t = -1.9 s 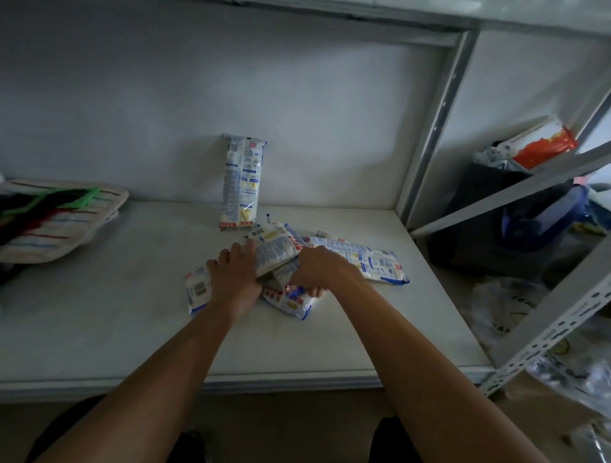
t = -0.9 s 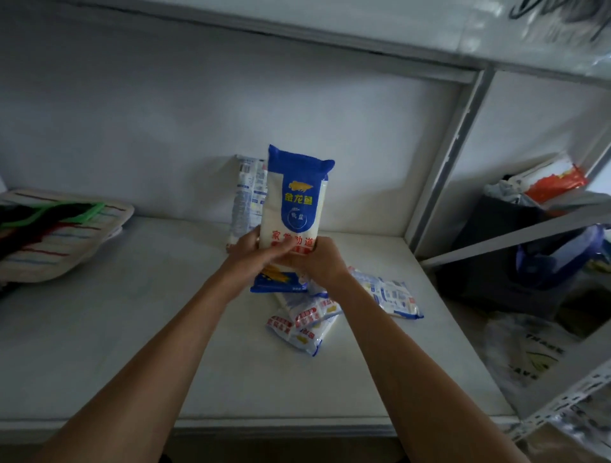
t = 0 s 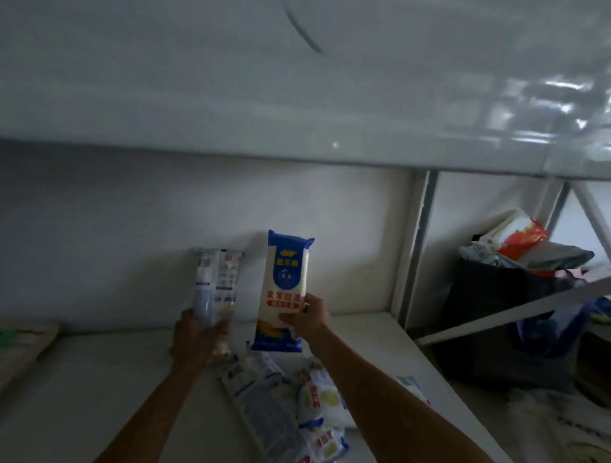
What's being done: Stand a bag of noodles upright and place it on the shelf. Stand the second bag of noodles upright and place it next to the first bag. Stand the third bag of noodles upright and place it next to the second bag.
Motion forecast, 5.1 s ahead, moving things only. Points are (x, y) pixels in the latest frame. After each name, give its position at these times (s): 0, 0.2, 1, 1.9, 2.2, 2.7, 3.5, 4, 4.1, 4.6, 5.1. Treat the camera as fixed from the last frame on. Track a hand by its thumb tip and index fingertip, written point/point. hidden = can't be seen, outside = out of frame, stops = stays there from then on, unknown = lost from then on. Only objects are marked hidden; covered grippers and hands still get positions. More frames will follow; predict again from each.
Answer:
blue and white noodle bag: (216, 301) (214, 301) (151, 305) (152, 312) stops
blue and white noodle bag: (284, 291) (267, 297) (249, 303) stops
blue and white noodle bag: (266, 409) (266, 409) (266, 409) (275, 409) (296, 364) (306, 373) (306, 310) (305, 303) (305, 302) (312, 306) (329, 307)
blue and white noodle bag: (348, 399) (348, 399) (348, 399) (348, 399) (348, 399) (348, 399) (348, 399) (348, 399) (394, 405) (395, 403) (377, 403)
left hand: (234, 318)/(199, 319) (220, 320)/(202, 323) (177, 355)/(138, 348) (276, 391)/(282, 380) (251, 349)/(267, 382) (293, 350)/(288, 355) (311, 324)/(290, 308) (346, 402)/(334, 380) (340, 403)/(333, 386) (328, 387)/(322, 406) (311, 369)/(311, 380)
right hand: (281, 318)/(289, 306) (264, 323)/(272, 310) (269, 340)/(277, 325) (284, 431)/(275, 373) (280, 392)/(292, 366) (285, 385)/(296, 363) (304, 354)/(309, 342) (305, 337)/(314, 327) (308, 335)/(316, 326) (320, 346)/(329, 345) (336, 376)/(354, 380)

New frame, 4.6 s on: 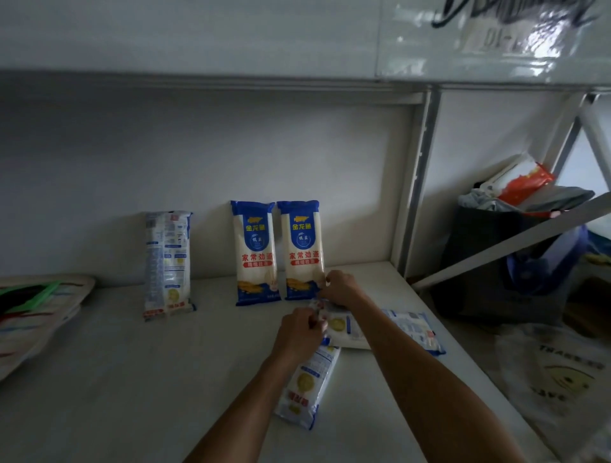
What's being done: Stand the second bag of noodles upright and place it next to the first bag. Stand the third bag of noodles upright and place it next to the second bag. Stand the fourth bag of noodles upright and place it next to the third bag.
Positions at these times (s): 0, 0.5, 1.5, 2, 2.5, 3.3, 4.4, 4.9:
blue and white noodle bag: (380, 329) (365, 329) (356, 303) (332, 295) (324, 278) (352, 252) (349, 249) (349, 246)
blue and white noodle bag: (310, 377) (310, 377) (310, 377) (310, 377) (310, 377) (322, 331) (335, 333) (336, 339)
left hand: (323, 320)/(317, 334) (308, 305)/(308, 314) (371, 327)/(358, 302) (346, 303)/(326, 294) (337, 287)/(326, 286) (343, 327)/(318, 353) (334, 340)/(326, 325) (366, 358)/(335, 359)
right hand: (319, 290)/(328, 290) (332, 312)/(349, 316) (363, 306)/(346, 297) (330, 301)/(339, 287) (339, 323)/(342, 292) (354, 261)/(359, 267) (334, 279)/(361, 261) (336, 271)/(367, 255)

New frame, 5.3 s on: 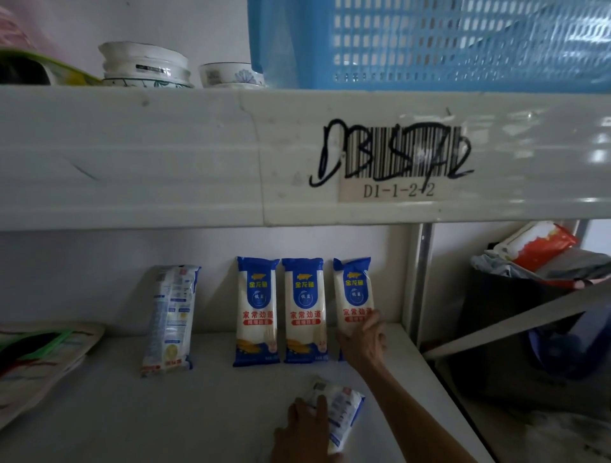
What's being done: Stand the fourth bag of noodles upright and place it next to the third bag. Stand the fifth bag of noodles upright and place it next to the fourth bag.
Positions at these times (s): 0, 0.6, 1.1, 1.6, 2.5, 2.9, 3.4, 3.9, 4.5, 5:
blue and white noodle bag: (172, 320) (172, 320) (172, 320) (172, 320) (172, 320) (170, 318) (148, 332) (136, 316) (168, 312) (141, 304)
blue and white noodle bag: (324, 427) (316, 444) (268, 448) (213, 406) (203, 328) (206, 314) (202, 315) (177, 313) stops
right hand: (333, 334)/(370, 313) (333, 403)/(344, 412) (332, 396)/(336, 400) (260, 372)/(259, 394) (207, 365)/(212, 351) (207, 334)/(212, 332) (212, 338)/(223, 335) (141, 334)/(133, 340) (151, 310)/(170, 307) (153, 303)/(170, 296)

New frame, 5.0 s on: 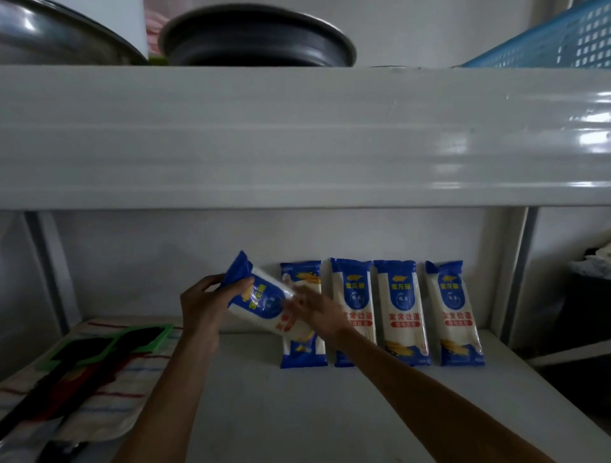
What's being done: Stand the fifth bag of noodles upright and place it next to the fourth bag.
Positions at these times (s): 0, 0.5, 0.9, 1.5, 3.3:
blue and white noodle bag: (267, 301) (285, 324) (261, 317) (248, 317) (245, 318)
left hand: (251, 279)/(238, 275) (267, 333)/(269, 331) (250, 353)/(255, 333) (248, 336)/(231, 325) (311, 330)/(290, 312)
right hand: (285, 300)/(290, 293) (268, 335)/(283, 329) (244, 320)/(251, 318) (303, 319)/(314, 297) (306, 338)/(303, 339)

